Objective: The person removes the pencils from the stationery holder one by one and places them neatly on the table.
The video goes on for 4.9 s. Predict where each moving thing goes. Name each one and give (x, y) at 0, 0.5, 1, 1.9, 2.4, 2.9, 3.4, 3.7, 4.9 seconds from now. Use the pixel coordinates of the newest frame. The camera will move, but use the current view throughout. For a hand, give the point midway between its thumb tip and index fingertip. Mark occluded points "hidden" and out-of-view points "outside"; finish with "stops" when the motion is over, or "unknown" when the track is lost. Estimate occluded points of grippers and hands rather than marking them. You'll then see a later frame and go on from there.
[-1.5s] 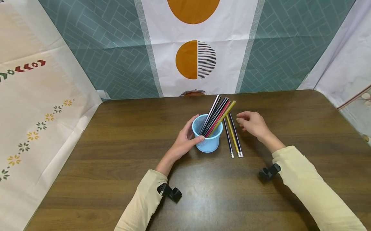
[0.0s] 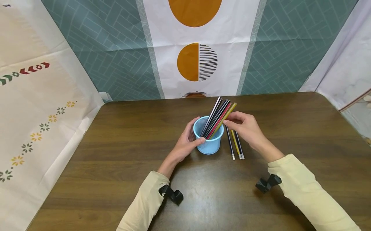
yellow pencil: (223, 121) (223, 120) (224, 119) (224, 112) (225, 109) (229, 103) (231, 101) (234, 103) (244, 121)
right hand: (223, 120) (222, 120) (222, 120) (222, 112) (223, 108) (228, 101) (230, 96) (232, 97) (241, 112)

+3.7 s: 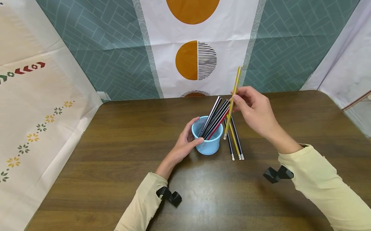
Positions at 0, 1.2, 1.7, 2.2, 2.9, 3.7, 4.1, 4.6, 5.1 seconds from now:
yellow pencil: (232, 103) (244, 122) (244, 129) (242, 133) (242, 136) stops
right hand: (231, 97) (240, 112) (240, 117) (238, 122) (238, 124) (237, 123) (240, 121) (233, 119) (225, 121)

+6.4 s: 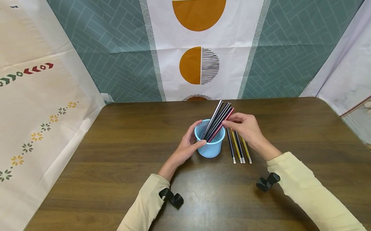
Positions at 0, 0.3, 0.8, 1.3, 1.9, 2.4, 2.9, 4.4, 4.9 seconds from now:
red pencil: (221, 126) (222, 126) (224, 125) (225, 122) (230, 114) (233, 107) (239, 112) (252, 131) (253, 134)
right hand: (223, 122) (224, 122) (226, 121) (226, 118) (232, 103) (236, 94) (238, 95) (247, 113) (247, 117)

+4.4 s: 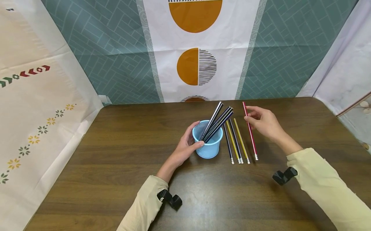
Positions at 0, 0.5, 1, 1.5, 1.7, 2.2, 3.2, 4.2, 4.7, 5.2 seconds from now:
red pencil: (250, 131) (250, 134) (247, 139) (248, 140) stops
right hand: (245, 113) (244, 118) (242, 124) (243, 126) (242, 126) (243, 127) (246, 122) (226, 123) (221, 124) (221, 124)

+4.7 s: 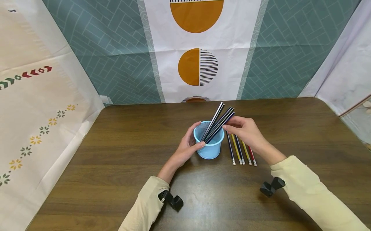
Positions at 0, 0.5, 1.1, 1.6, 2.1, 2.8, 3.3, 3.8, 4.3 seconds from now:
dark blue striped pencil: (221, 127) (221, 127) (224, 126) (228, 123) (232, 120) (238, 112) (241, 111) (245, 116) (247, 120)
right hand: (222, 125) (222, 124) (227, 121) (230, 119) (234, 111) (242, 100) (243, 99) (244, 101) (245, 104)

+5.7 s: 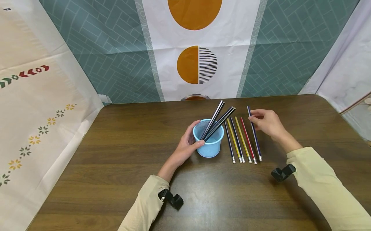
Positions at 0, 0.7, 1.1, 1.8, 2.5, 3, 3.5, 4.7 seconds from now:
right hand: (249, 115) (249, 121) (249, 124) (248, 124) (249, 124) (249, 123) (247, 121) (226, 122)

